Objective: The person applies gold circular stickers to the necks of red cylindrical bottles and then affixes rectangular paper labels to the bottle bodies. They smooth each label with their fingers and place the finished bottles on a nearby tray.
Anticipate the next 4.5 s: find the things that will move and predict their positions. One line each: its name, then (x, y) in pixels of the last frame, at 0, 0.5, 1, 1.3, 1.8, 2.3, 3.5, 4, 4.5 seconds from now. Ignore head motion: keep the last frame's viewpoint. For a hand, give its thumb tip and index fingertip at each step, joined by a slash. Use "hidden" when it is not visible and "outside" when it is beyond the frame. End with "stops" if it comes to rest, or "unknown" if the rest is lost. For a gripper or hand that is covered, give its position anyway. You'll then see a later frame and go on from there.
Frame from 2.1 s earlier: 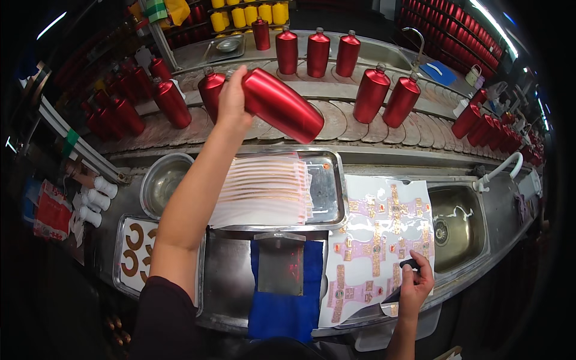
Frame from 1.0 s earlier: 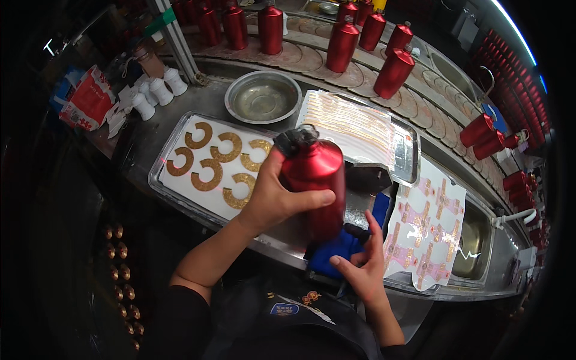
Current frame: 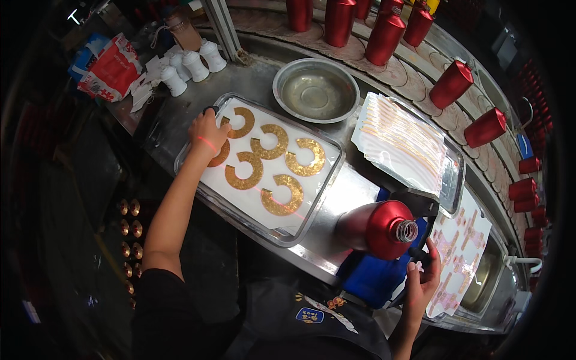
red metallic bottle: (374, 228) (374, 228) (374, 228) (374, 228) (374, 228) (374, 228) (398, 192) (398, 192) (393, 189)
gold C-shaped sticker: (239, 122) (233, 115) (270, 166) (285, 224) (398, 219) (388, 207) (389, 204) (391, 203) (398, 201)
dark blue scraper: (400, 290) (398, 296) (303, 280) (301, 270) (356, 262) (403, 250) stops
left hand: (226, 127)/(212, 118) (218, 114)/(209, 112) (257, 147)/(251, 125) (266, 217)/(262, 180) (365, 218)/(365, 183) (353, 196)/(344, 156) (378, 208)/(378, 165) (380, 210)/(380, 165) (389, 205)/(384, 168)
right hand: (411, 264)/(430, 238) (408, 267)/(422, 245) (288, 235)/(286, 216) (297, 226)/(296, 215) (406, 227)/(431, 187) (413, 212)/(425, 175) (398, 212)/(423, 170) (402, 209)/(423, 170) (400, 209)/(428, 166)

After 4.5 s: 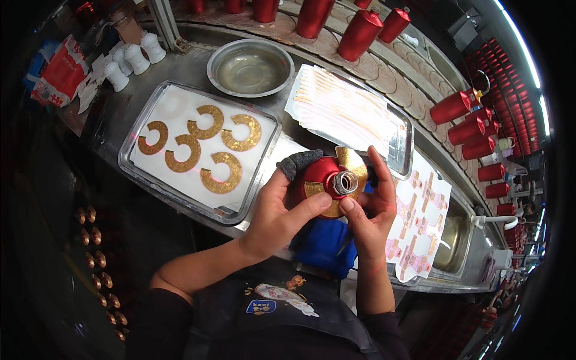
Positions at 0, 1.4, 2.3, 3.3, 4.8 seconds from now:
red metallic bottle: (326, 184) (325, 181) (331, 197) (346, 196) (334, 191)
gold C-shaped sticker: (339, 189) (338, 186) (330, 175) (314, 181) (316, 185)
dark blue scraper: (346, 241) (348, 237) (351, 226) (350, 222) (349, 235)
left hand: (327, 198)/(320, 156) (321, 230)/(311, 179) (325, 224)/(315, 205) (321, 222)/(319, 147) (320, 198)/(328, 156)
right hand: (342, 199)/(372, 150) (336, 202)/(368, 145) (346, 181)/(357, 137) (337, 184)/(349, 135) (334, 197)/(337, 160)

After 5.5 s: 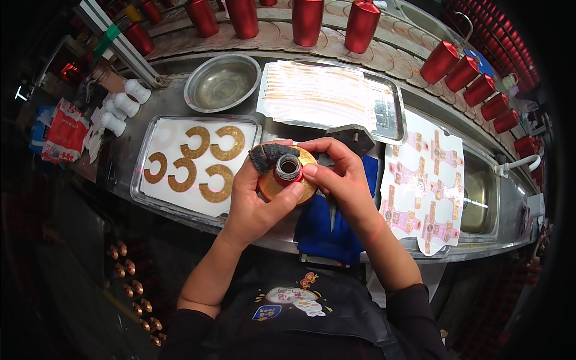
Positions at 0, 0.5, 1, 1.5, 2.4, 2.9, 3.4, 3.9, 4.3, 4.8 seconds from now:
red metallic bottle: (286, 177) (288, 176) (288, 176) (293, 175) (291, 178) (293, 178) (298, 178) (305, 174) stops
gold C-shaped sticker: (288, 176) (291, 175) (290, 176) (295, 173) (294, 177) (298, 174) (305, 172) stops
dark blue scraper: (332, 212) (342, 212) (342, 206) (349, 174) (352, 165) (309, 208) (311, 193) (313, 191) (320, 188) (308, 197)
left hand: (298, 187)/(290, 149) (305, 182)/(295, 156) (303, 181)/(293, 156) (304, 180)/(298, 153) (297, 195)/(293, 148) (278, 181)/(288, 146) (310, 202)/(289, 150) (327, 196)/(292, 159) (311, 211)/(303, 150) (317, 203)/(296, 155)
right hand: (305, 169)/(301, 150) (313, 170)/(304, 149) (312, 160)/(303, 151) (357, 149)/(343, 145) (340, 171)/(347, 158) (318, 220)/(308, 224) (318, 207)/(309, 206) (326, 203)/(310, 196) (327, 198)/(323, 191) (314, 210)/(307, 204)

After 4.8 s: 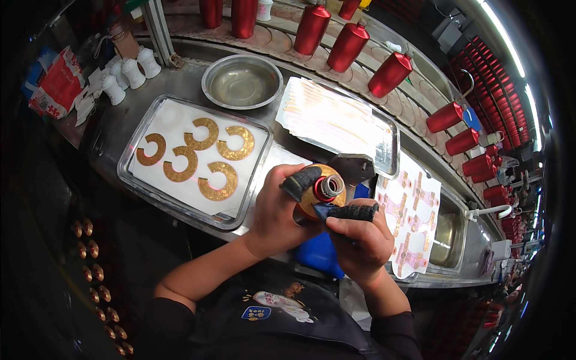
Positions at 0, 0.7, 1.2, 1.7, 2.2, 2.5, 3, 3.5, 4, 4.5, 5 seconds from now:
red metallic bottle: (316, 194) (310, 193) (315, 191) (307, 196) (311, 197) (313, 195) (314, 199) (314, 194) (311, 186) (301, 167) (307, 171)
gold C-shaped sticker: (321, 191) (316, 188) (322, 187) (320, 192) (323, 190) (324, 188) (324, 195) (324, 188) (318, 181) (306, 157) (320, 144)
dark blue scraper: (327, 212) (323, 209) (333, 222) (348, 193) (353, 200) (352, 166) (330, 160) (352, 159) (343, 204) (302, 179) (370, 225)
left hand: (320, 219)/(316, 172) (320, 220)/(303, 163) (327, 217)/(307, 172) (310, 224)/(302, 174) (314, 235)/(307, 176) (306, 242)/(309, 168) (309, 235)/(311, 170) (310, 235)/(312, 170) (323, 214)/(297, 163) (310, 195)/(287, 153) (320, 192)/(294, 139)
right hand: (327, 225)/(330, 218) (326, 227)/(329, 215) (333, 237)/(339, 226) (343, 189)/(351, 177) (343, 200)/(352, 187) (345, 173)/(351, 161) (319, 169)/(318, 152) (345, 159)/(351, 151) (337, 221)/(337, 213) (299, 201)/(296, 186) (373, 214)/(372, 203)

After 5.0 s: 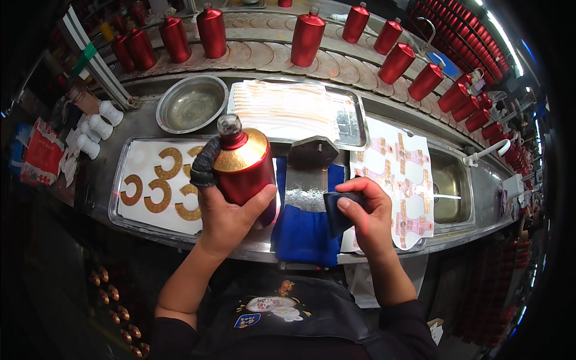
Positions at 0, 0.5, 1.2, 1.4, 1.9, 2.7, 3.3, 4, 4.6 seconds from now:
red metallic bottle: (247, 178) (315, 216) (316, 207) stops
gold C-shaped sticker: (241, 150) (319, 170) (319, 163) (319, 163) (319, 163) (319, 163) hidden hidden hidden
dark blue scraper: (340, 212) (343, 218) (359, 235) (359, 233) (368, 216) hidden hidden hidden hidden
thin gold strip sticker: hidden hidden hidden (276, 116) (287, 118) (314, 258) (314, 251) (325, 253) (321, 251)
left hand: (274, 193)/(235, 150) (335, 206)/(300, 185) (234, 124)/(214, 130) (234, 118)/(217, 121) (245, 111)/(233, 113) (297, 253)/(290, 249) (286, 252)/(274, 219) (311, 254)/(289, 202) (292, 246)/(281, 203)
right hand: (340, 200)/(337, 188) (327, 225)/(333, 196) (343, 210)/(345, 185) (345, 211)/(346, 186) (356, 186)/(357, 159) (334, 262)/(338, 260) (335, 259)/(340, 260) (344, 255)/(349, 261) (343, 255)/(347, 259)

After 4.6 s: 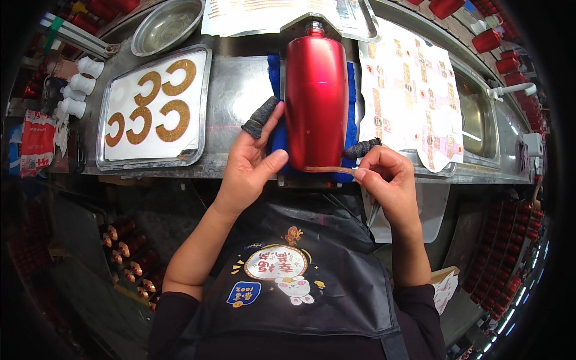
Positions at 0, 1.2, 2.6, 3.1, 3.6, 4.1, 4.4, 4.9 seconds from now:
thin gold strip sticker: (329, 169) (329, 169) (325, 168) (327, 168) (323, 166) (327, 163) (335, 161) (317, 166)
left hand: (287, 156)/(271, 103) (310, 164)/(286, 107) (302, 159)/(281, 106) (312, 163)/(285, 107) (298, 188)/(298, 166) (294, 184)/(303, 167) (309, 176)/(320, 166) (292, 178)/(292, 145)
right hand: (357, 169)/(363, 176) (353, 168)/(361, 174) (355, 166)/(360, 171) (353, 167)/(361, 172) (350, 166)/(359, 171) (347, 163)/(354, 168) (345, 162)/(351, 167) (352, 173)/(355, 174)

